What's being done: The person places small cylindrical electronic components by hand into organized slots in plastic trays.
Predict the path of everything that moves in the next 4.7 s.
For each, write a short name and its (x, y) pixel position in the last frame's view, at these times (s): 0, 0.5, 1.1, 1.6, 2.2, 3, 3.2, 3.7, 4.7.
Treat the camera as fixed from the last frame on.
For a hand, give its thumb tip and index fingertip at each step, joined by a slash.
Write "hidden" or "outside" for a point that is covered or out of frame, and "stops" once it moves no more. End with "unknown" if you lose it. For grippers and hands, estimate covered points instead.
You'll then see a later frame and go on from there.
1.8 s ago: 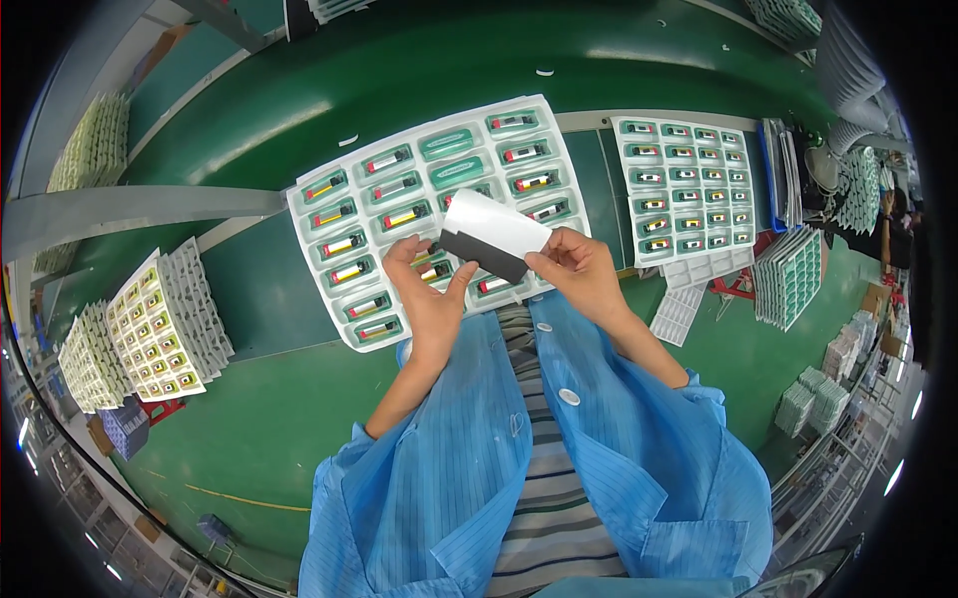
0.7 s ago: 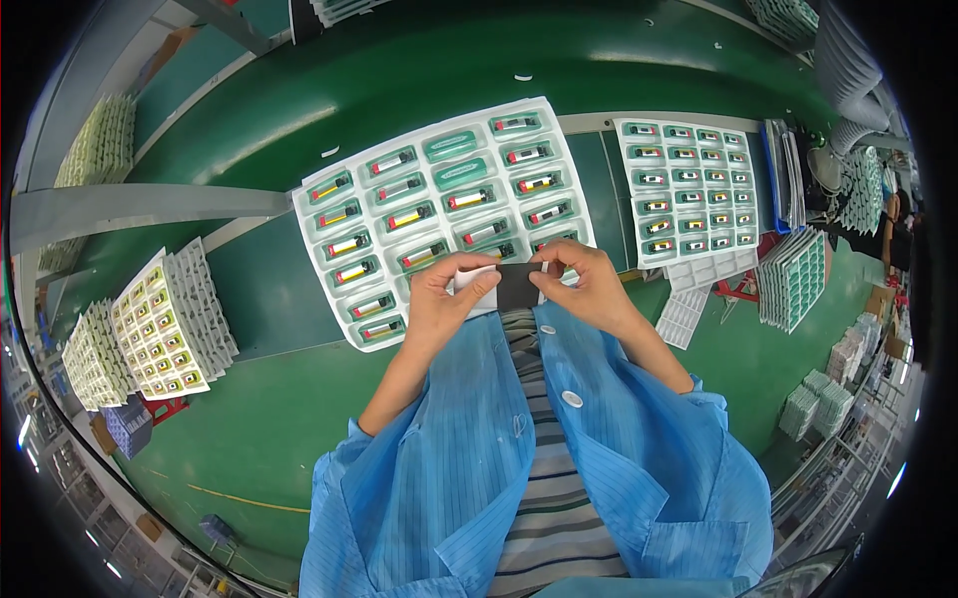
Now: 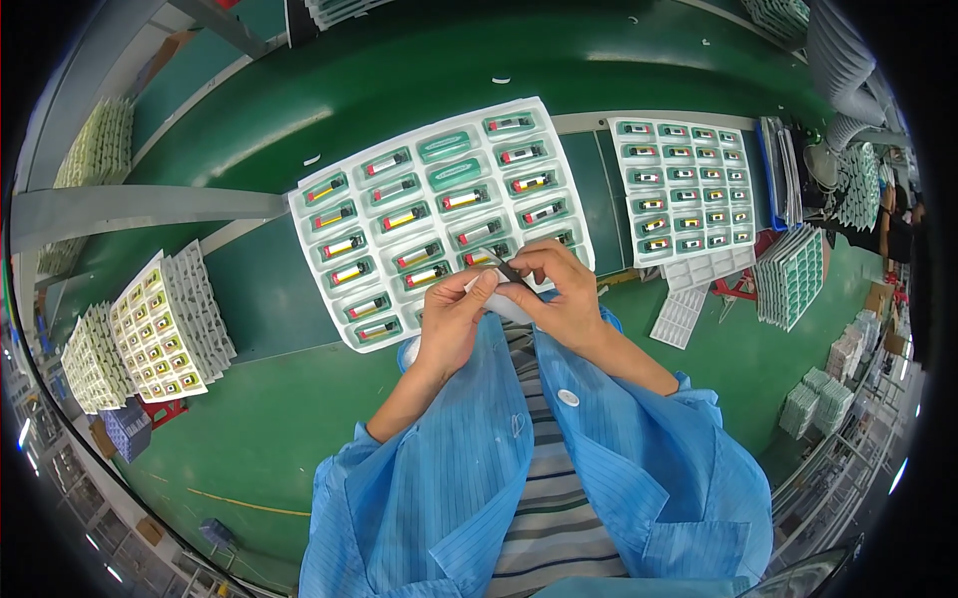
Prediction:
white backing sheet with black adhesive strips: (506, 284) (505, 276) (491, 312) (453, 292) (461, 306) (469, 320) (461, 329) (460, 341) (464, 341)
left hand: (487, 278)/(498, 271) (505, 286)/(507, 272) (505, 276)/(508, 282) (431, 261)/(440, 257) (448, 271)/(456, 271) (465, 284)/(467, 293) (463, 291)/(465, 300) (471, 352)/(460, 304) (474, 358)/(464, 332)
right hand: (511, 287)/(518, 262) (521, 279)/(524, 269) (527, 290)/(518, 274) (580, 263)/(581, 260) (560, 266)/(564, 264) (509, 281)/(498, 271) (496, 300)/(480, 293) (494, 339)/(485, 325) (505, 285)/(508, 282)

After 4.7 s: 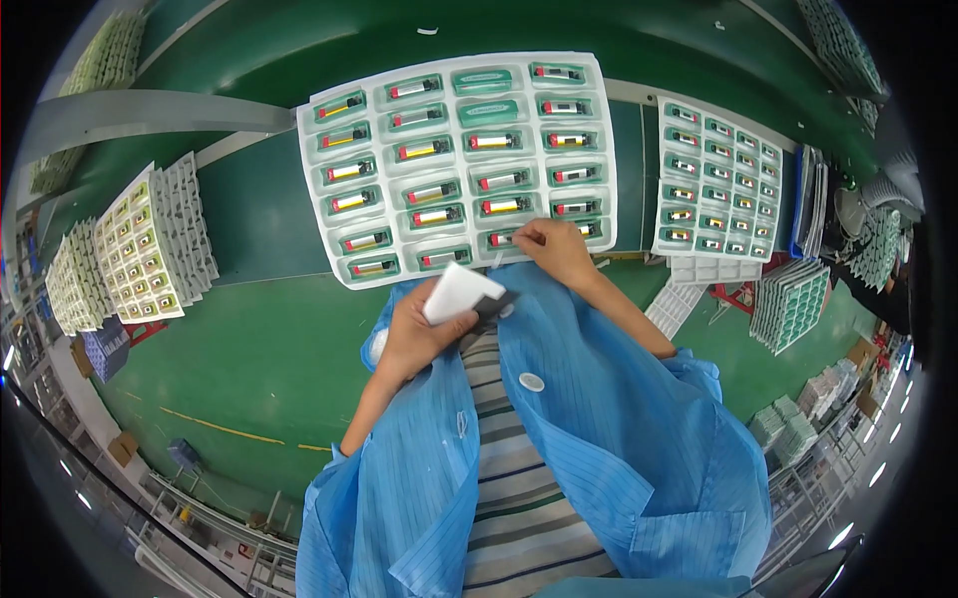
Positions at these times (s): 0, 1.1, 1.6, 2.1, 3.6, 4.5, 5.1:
white backing sheet with black adhesive strips: (467, 296) (410, 269) (404, 268) (395, 253) (397, 248) (392, 247) (387, 240)
left hand: (476, 317)/(468, 286) (411, 280)/(407, 248) (392, 278)/(396, 238) (410, 275)/(410, 251) (405, 263)/(405, 248) (403, 258)/(405, 244) (393, 252)/(397, 238)
right hand: (518, 241)/(521, 239) (525, 233)/(540, 230) (453, 267)/(447, 247) (453, 274)/(448, 255) (510, 203)/(514, 205) (450, 262)/(454, 252) (512, 178)/(515, 180)

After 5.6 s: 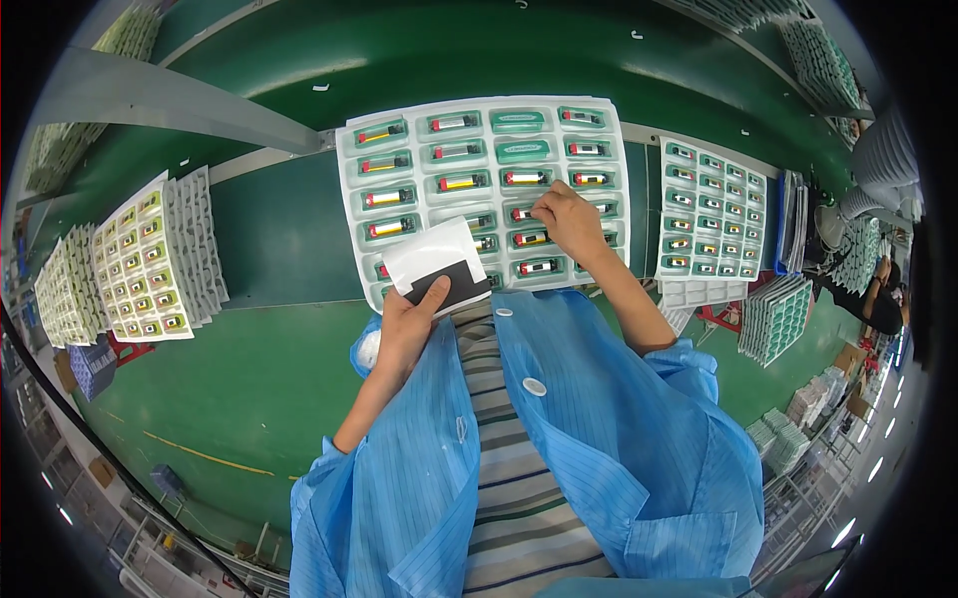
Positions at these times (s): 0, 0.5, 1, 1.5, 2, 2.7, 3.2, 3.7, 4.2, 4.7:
white backing sheet with black adhesive strips: (436, 266) (439, 268) (435, 269) (431, 271) (429, 271) (430, 271) (431, 271) (427, 271) (411, 268) (410, 272)
right hand: (539, 211)/(542, 213) (535, 214)/(543, 216) (519, 238)/(527, 229) (494, 290)/(503, 287) (539, 178)/(540, 177) (527, 177)/(535, 178) (540, 149)/(541, 141) (538, 139)/(535, 134) (477, 279)/(476, 269) (538, 145)/(540, 142)

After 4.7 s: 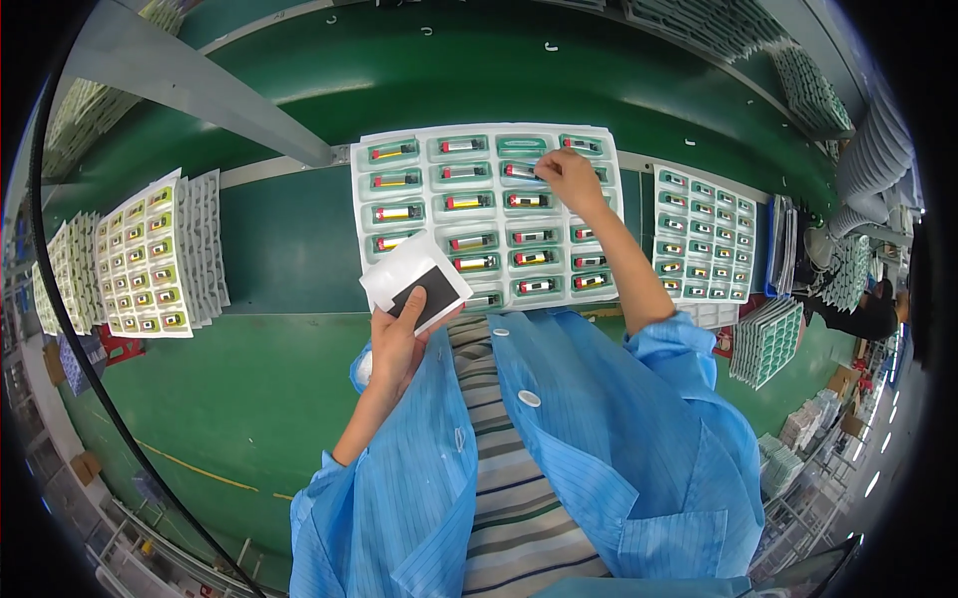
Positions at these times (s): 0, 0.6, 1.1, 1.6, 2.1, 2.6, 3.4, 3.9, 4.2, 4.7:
right hand: (540, 169)/(541, 166) (531, 168)/(532, 168) (508, 186)/(515, 180) (461, 279)/(455, 268) (515, 183)/(516, 179) (533, 140)/(530, 122) (527, 141)/(531, 140) (526, 144)/(528, 144) (522, 148)/(531, 149) (440, 279)/(432, 269)

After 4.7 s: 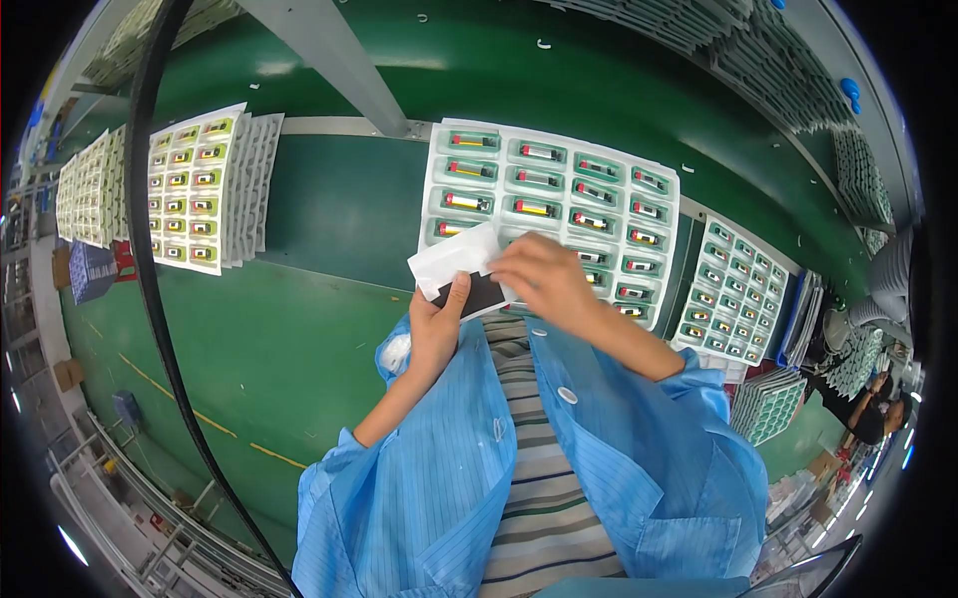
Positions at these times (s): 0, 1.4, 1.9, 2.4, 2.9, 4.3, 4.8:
white backing sheet with black adhesive strips: (461, 271) (451, 282) (454, 281) (456, 279) (456, 279) (441, 272) (446, 277)
left hand: (462, 277)/(460, 265) (450, 282)/(450, 272) (454, 282)/(451, 272) (455, 280)/(452, 270) (455, 280)/(454, 270) (440, 273)/(437, 261) (445, 278)/(442, 271)
right hand: (502, 278)/(497, 266) (546, 150)/(546, 152) (546, 150)/(545, 152) (545, 151)/(545, 151) (548, 150)/(546, 153) (523, 222)/(526, 218) (542, 177)/(545, 174)

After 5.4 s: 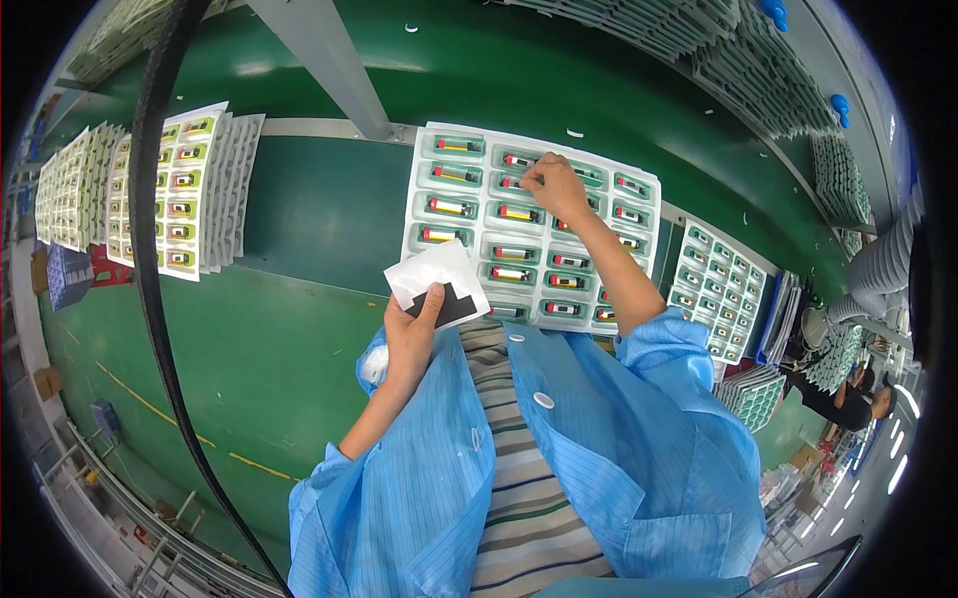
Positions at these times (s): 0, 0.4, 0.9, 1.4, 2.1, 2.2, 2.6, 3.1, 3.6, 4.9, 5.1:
white backing sheet with black adhesive strips: (437, 284) (434, 278) (440, 281) (435, 284) (434, 287) (436, 283) (428, 276) (437, 271) (431, 263) (427, 251) hidden
left hand: (437, 285)/(434, 276) (433, 280)/(430, 269) (443, 285)/(437, 272) (431, 284)/(428, 272) (432, 286)/(428, 276) (433, 285)/(429, 274) (420, 278)/(420, 262) (454, 289)/(436, 260) (450, 280)/(432, 253) (440, 269)/(426, 245) unknown
right hand: (526, 183)/(529, 185) (512, 196)/(521, 191) (481, 304)/(484, 294) (530, 209)/(531, 208) (519, 211)/(522, 211) (521, 209)/(527, 206) (471, 286)/(471, 272) (477, 295)/(478, 286) (476, 302)/(482, 294) unknown

